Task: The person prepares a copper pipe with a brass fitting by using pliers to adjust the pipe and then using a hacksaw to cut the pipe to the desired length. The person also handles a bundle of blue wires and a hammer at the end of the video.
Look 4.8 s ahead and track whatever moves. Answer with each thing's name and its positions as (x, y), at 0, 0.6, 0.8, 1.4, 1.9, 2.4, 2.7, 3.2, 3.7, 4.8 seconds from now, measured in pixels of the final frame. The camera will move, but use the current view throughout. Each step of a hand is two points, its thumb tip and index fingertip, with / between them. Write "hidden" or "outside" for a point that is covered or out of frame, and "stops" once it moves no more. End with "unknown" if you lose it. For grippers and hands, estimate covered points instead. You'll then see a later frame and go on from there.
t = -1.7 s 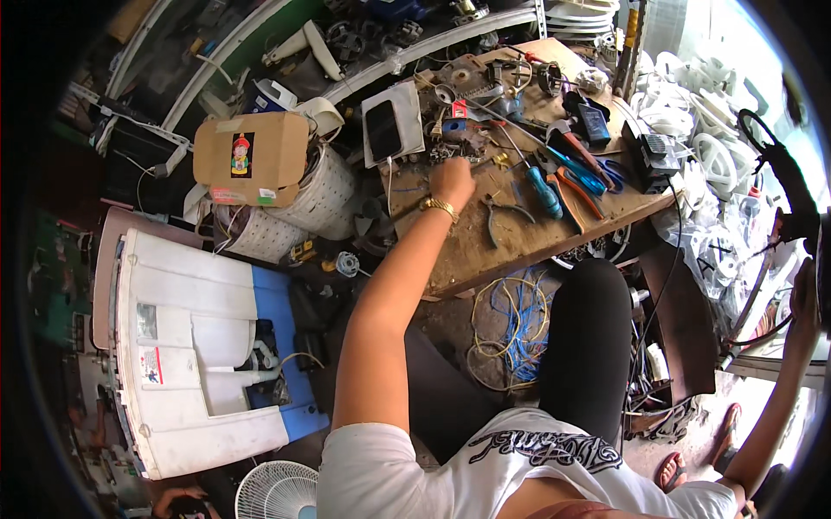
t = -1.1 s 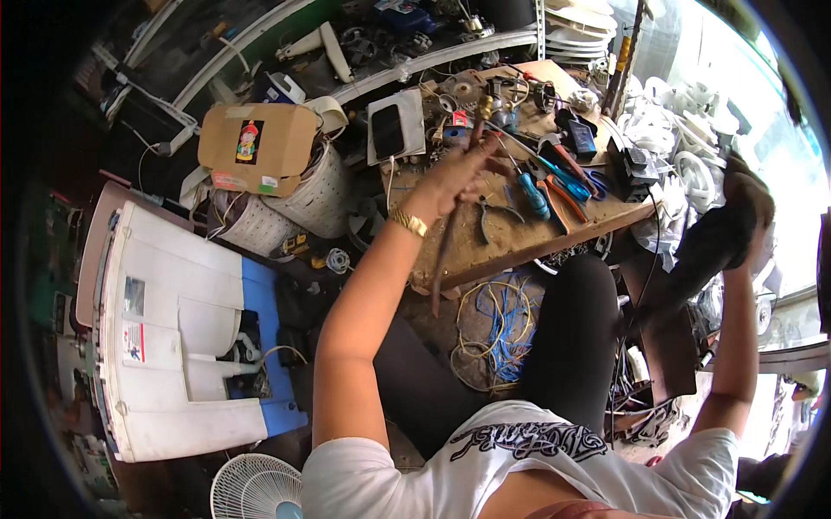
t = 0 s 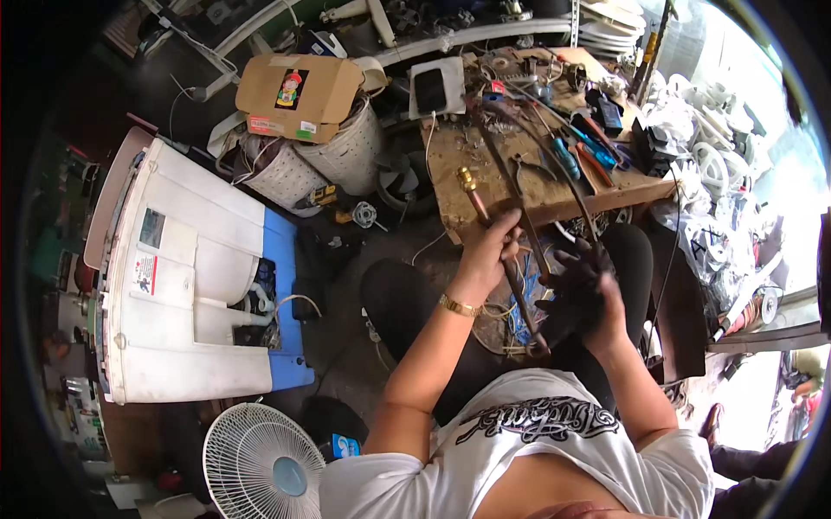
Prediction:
hacksaw with dark handle: (545, 195) (550, 187) (510, 204) (470, 214) (461, 216) (457, 211) (458, 218) (451, 203) (466, 226) (468, 231)
copper pipe with brass fitting: (503, 257) (403, 255) (443, 226) stops
left hand: (518, 211)/(516, 212) (446, 225)/(435, 226) (447, 229)/(436, 231) (452, 233)/(443, 235) stops
right hand: (608, 263)/(582, 240) (576, 244)/(580, 237) (528, 260)/(535, 253) (501, 267)/(513, 265) (498, 269)/(508, 266) (493, 257)/(498, 252) (494, 268)/(496, 258) (483, 246)/(485, 236) (504, 275)/(503, 265) (507, 287)/(507, 272)

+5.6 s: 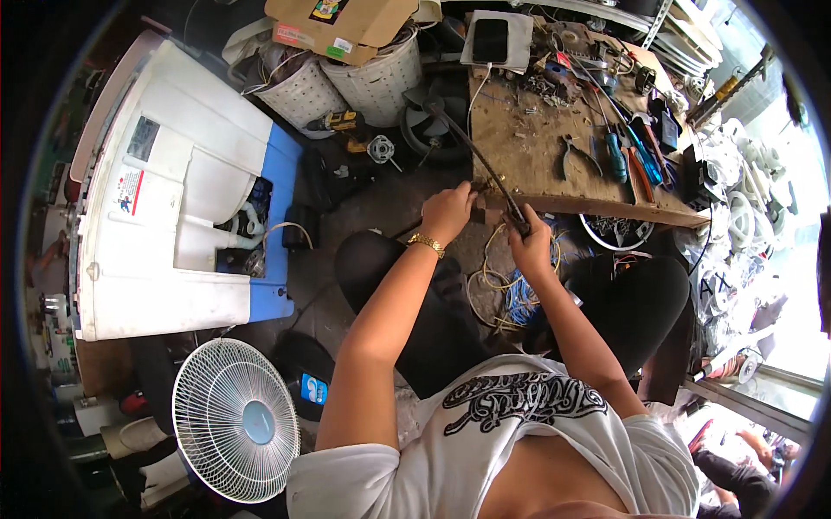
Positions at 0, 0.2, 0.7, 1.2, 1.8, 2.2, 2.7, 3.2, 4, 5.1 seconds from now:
hacksaw with dark handle: (488, 169) (502, 183) (496, 190) (491, 177) (501, 190) (504, 196) (497, 184) (485, 165) (511, 172) (492, 166)
right hand: (509, 224)/(516, 215) (523, 241)/(529, 235) (523, 256)/(527, 243) (517, 234)/(522, 217) (527, 245)/(529, 233) (526, 259)/(532, 241) (519, 232)/(523, 220) (510, 216)/(515, 201) (529, 227)/(537, 224) (510, 217)/(516, 204)

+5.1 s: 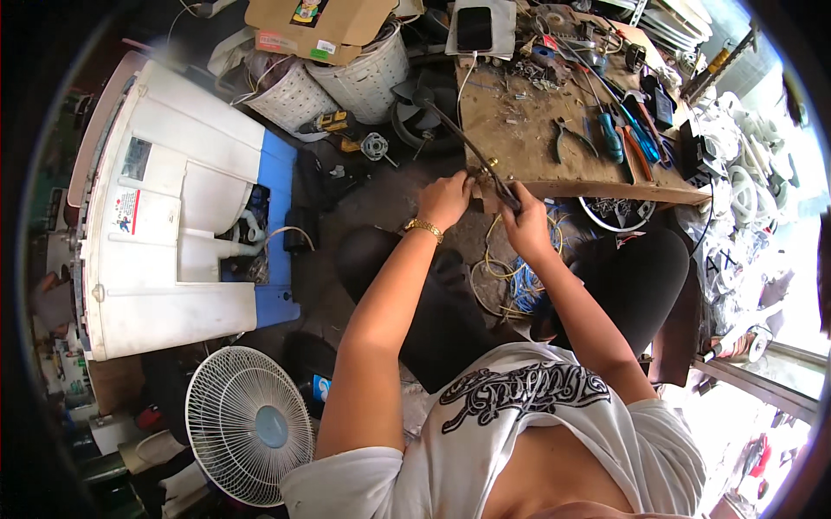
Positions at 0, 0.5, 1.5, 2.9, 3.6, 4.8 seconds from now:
hacksaw with dark handle: (480, 156) (489, 173) (495, 192) (493, 167) (499, 161) (476, 151)
copper pipe with brass fitting: (473, 176) (468, 179) (462, 178) (427, 205) (468, 172) (473, 174)
left hand: (470, 179)/(461, 183) (464, 182)/(456, 186) (462, 181)/(455, 181) (391, 186)/(388, 180) (466, 181)/(457, 179) (470, 183)/(460, 184)
right hand: (503, 206)/(508, 192) (517, 233)/(521, 216) (506, 230)/(516, 206) (515, 233)/(524, 214) (519, 217)/(523, 209) (505, 210)/(512, 196)

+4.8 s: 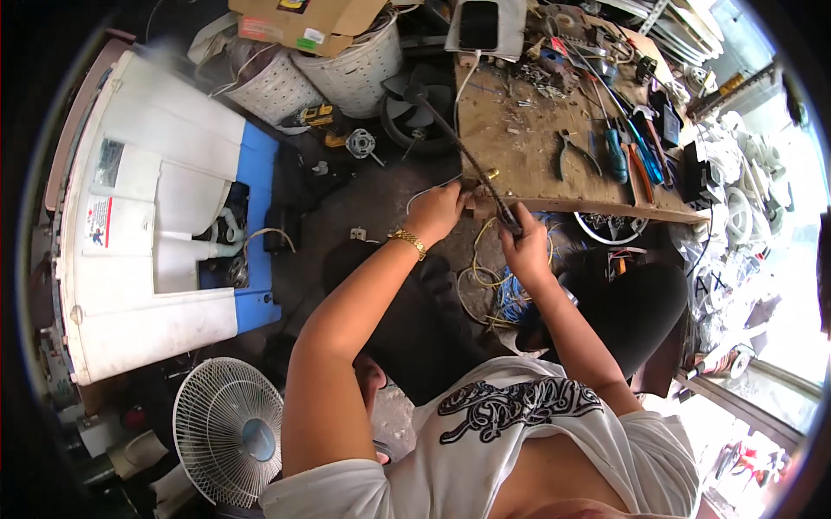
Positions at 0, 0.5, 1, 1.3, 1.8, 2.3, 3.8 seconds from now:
hacksaw with dark handle: (475, 165) (487, 188) (486, 174) (492, 193) (491, 178) (483, 167) (510, 172)
right hand: (503, 230)/(511, 216) (517, 257)/(523, 243) (512, 242)/(518, 231) (520, 261)/(525, 243) (515, 240)/(519, 227) (508, 222)/(514, 208) (525, 236)/(529, 234)

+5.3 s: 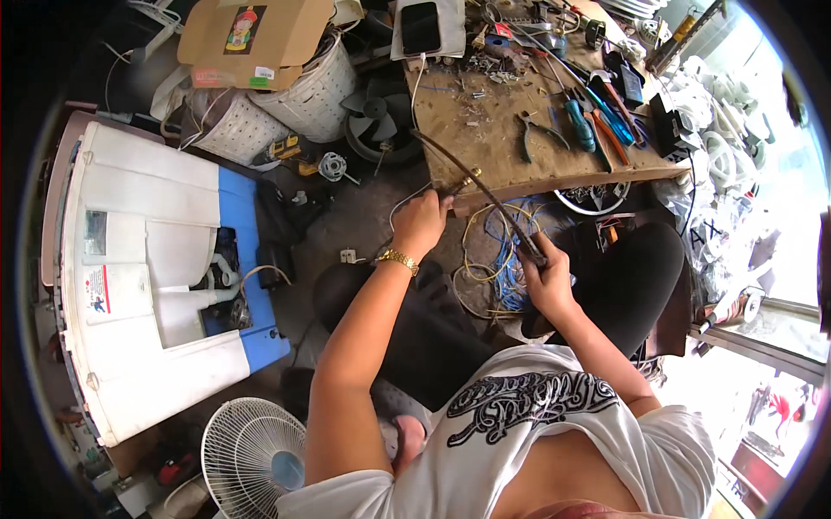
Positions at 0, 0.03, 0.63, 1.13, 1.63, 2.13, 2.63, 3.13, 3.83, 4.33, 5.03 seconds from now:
hacksaw with dark handle: (488, 191) (486, 190) (481, 179) (459, 159) (454, 163) (462, 174) (475, 192) (474, 186) (447, 162) (459, 161) (457, 165)
left hand: (450, 201)/(432, 210) (451, 201)/(432, 210) (450, 198)/(432, 207) (450, 196)/(432, 208) (444, 191)/(427, 203) (445, 201)/(427, 212) (442, 198)/(426, 209) (441, 196)/(425, 207) (437, 194)/(426, 206) (433, 202)/(421, 192) (439, 196)/(425, 200)
right hand: (521, 260)/(525, 251) (523, 262)/(527, 253) (514, 247)/(524, 246) (493, 218)/(500, 211) (491, 223)/(496, 212) (504, 245)/(509, 233) (512, 253)/(516, 244) (510, 248)/(513, 236) (486, 215)/(489, 203) (498, 212)/(494, 210) (489, 209)/(490, 210)

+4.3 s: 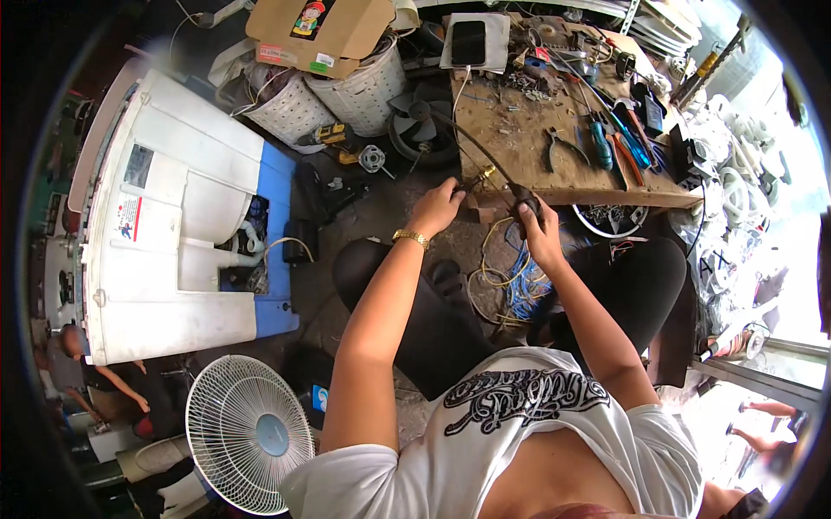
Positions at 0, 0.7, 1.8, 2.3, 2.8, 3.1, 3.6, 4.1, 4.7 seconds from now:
hacksaw with dark handle: (491, 158) (488, 160) (487, 165) (494, 179) (496, 176) (499, 186) (498, 175) (479, 161) (499, 189)
left hand: (463, 195)/(453, 186) (469, 191)/(455, 193) (473, 190)/(460, 199) (468, 192)/(456, 200) (472, 190)/(459, 200) (470, 191)/(457, 200) (476, 188)/(463, 198) (467, 178)/(453, 190) (465, 186)/(453, 197)
right hand: (519, 206)/(516, 207) (511, 201)/(512, 205) (509, 207)/(510, 205) (520, 229)/(521, 226) (519, 223)/(521, 217) (524, 239)/(526, 229) (521, 223)/(524, 218) (503, 203)/(508, 198) (526, 242)/(527, 229)

